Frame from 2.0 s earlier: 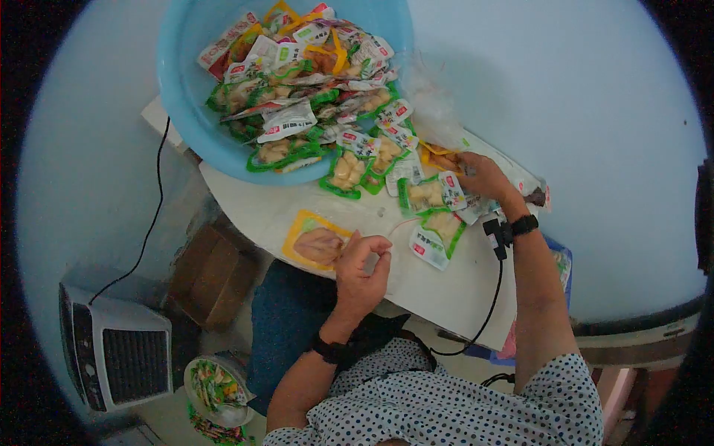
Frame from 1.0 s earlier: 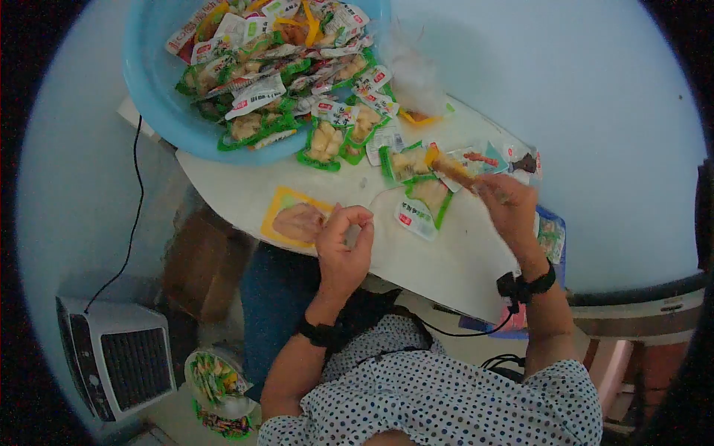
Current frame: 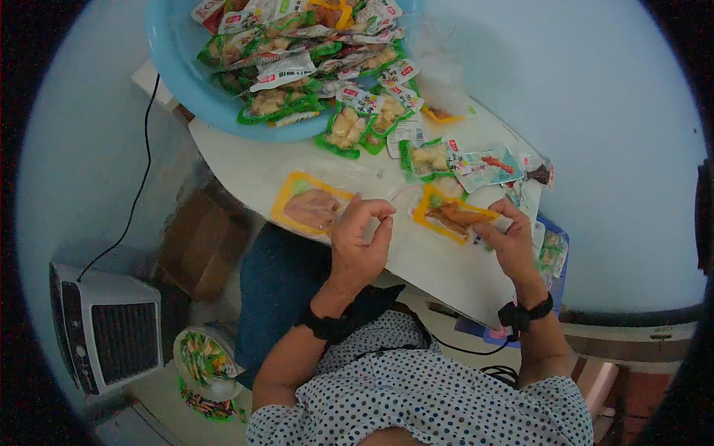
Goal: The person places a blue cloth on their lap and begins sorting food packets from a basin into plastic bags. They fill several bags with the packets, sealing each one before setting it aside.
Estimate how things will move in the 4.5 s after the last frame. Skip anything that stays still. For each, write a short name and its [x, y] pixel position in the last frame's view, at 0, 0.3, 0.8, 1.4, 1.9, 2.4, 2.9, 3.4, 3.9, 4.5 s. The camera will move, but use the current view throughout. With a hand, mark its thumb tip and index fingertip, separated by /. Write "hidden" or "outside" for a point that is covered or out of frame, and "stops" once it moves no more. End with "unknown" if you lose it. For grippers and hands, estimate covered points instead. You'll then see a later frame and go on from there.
clear plastic zip bag: [338, 201] [338, 197] [334, 198] [350, 200] stops
yellow-edged packet of brown meat: [454, 216] [443, 224] [423, 219] [357, 190] [336, 181] [333, 180] [336, 177] stops
yellow-edged packet of brown meat: [444, 113] [444, 113] [444, 113] [444, 113] [444, 113] [444, 113] [444, 113] [437, 113] [453, 111] [465, 185]
left hand: [385, 221]/[388, 211] [384, 218]/[385, 211] [399, 227]/[407, 221] [413, 235]/[419, 233] [410, 236]/[417, 236] [406, 236]/[414, 235] [400, 239]/[410, 233] [399, 248]/[412, 241] [395, 245]/[405, 232] [403, 235]/[403, 225]
right hand: [475, 228]/[481, 219] [467, 226]/[467, 210] [443, 228]/[434, 205] [404, 215]/[390, 195] [381, 214]/[382, 210] [388, 206]/[378, 206] [454, 146]/[447, 135] [445, 127]/[439, 110] [457, 120]/[451, 111] [479, 177]/[469, 171]

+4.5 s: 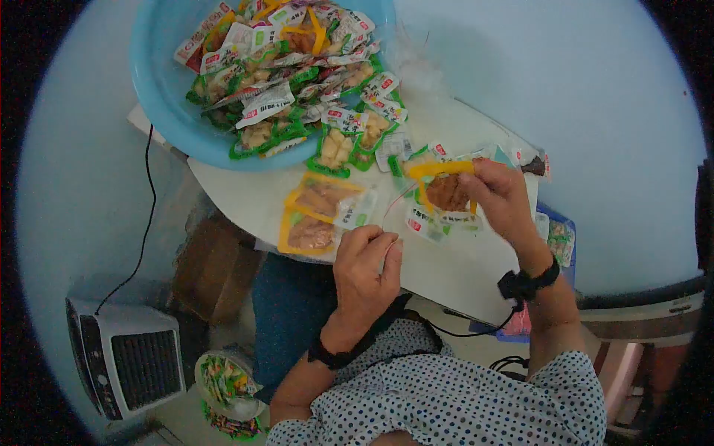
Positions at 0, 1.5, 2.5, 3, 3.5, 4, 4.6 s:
clear plastic zip bag: [338, 217] [334, 219] [338, 218] [330, 221] [333, 215] [325, 218] [323, 217]
yellow-edged packet of pale meat: [311, 235] [307, 234] [287, 242] hidden hidden hidden hidden
yellow-edged packet of brown meat: [327, 200] [323, 202] [314, 186] stops
yellow-edged packet of brown meat: [446, 192] [435, 223] [326, 220] [311, 233] [302, 235] stops
left hand: [393, 246]/[392, 237] [386, 248]/[389, 231] [393, 257]/[398, 232] [390, 254]/[395, 231] [383, 255]/[392, 233] [387, 259]/[398, 236] [382, 257]/[393, 232]
right hand: [461, 182]/[452, 177] [462, 215]/[456, 208] [375, 227]/[368, 221] [367, 237]/[370, 239] [407, 160]/[405, 165] [330, 54]/[331, 50] [310, 46]/[303, 30]

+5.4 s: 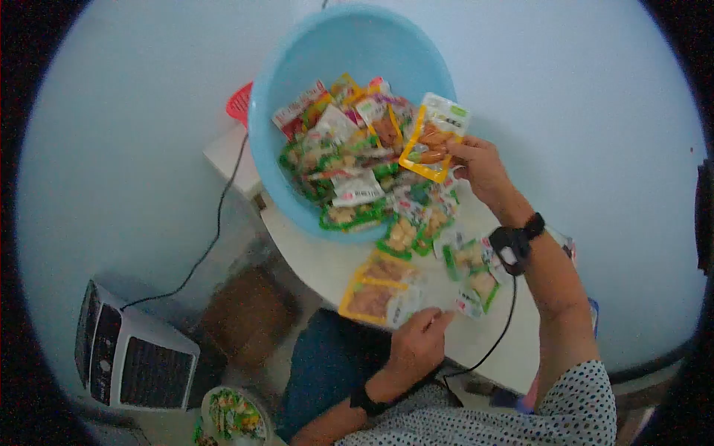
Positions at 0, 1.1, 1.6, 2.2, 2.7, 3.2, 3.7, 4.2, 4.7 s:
clear plastic zip bag: [394, 292] [402, 292] stops
yellow-edged packet of brown meat: [389, 270] [397, 271] [397, 270] [398, 266] [374, 267] hidden hidden hidden hidden
yellow-edged packet of brown meat: [433, 139] [472, 324] [475, 311] [433, 298] [408, 280] [392, 273] [400, 271] stops
left hand: [436, 329]/[450, 312] [443, 321]/[440, 318] [442, 324]/[452, 310] [449, 328]/[461, 316] [450, 334]/[463, 323] [451, 337]/[464, 327] [446, 353]/[452, 336] [443, 354]/[456, 342] [431, 356]/[434, 342]
right hand: [447, 146]/[446, 151] [497, 320]/[489, 312] [498, 310]/[489, 303] [463, 313]/[451, 296] [432, 295]/[423, 285] [418, 283]/[415, 287] [453, 286]/[447, 291] [467, 284]/[466, 268] [470, 283]/[463, 274]

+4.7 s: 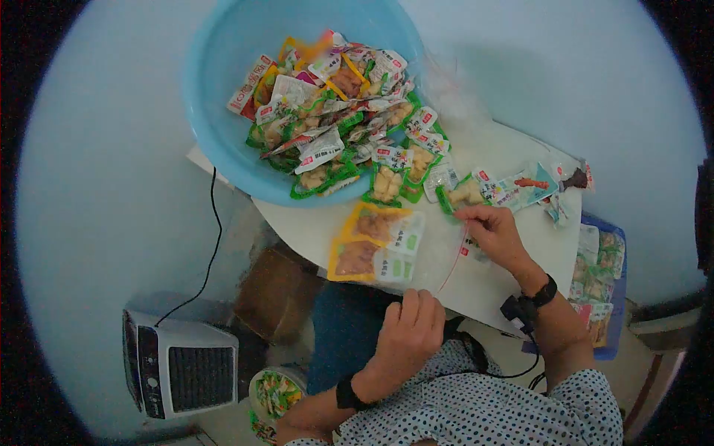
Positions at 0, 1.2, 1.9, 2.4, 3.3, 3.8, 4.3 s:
clear plastic zip bag: [394, 248] [366, 262] [382, 260] [399, 268] [408, 276] [407, 292] [417, 291]
left hand: [428, 316]/[429, 301] [301, 297]/[288, 291] [308, 287]/[291, 268] [381, 289]/[351, 265] [367, 300]/[360, 298] [366, 309]/[360, 307] [365, 307]/[356, 309]
right hand: [468, 226]/[458, 217] [444, 180]/[443, 181] [456, 176]/[452, 180] [446, 202]/[445, 203] [442, 220]/[441, 224] [422, 283]/[428, 275] [433, 315]/[410, 279]

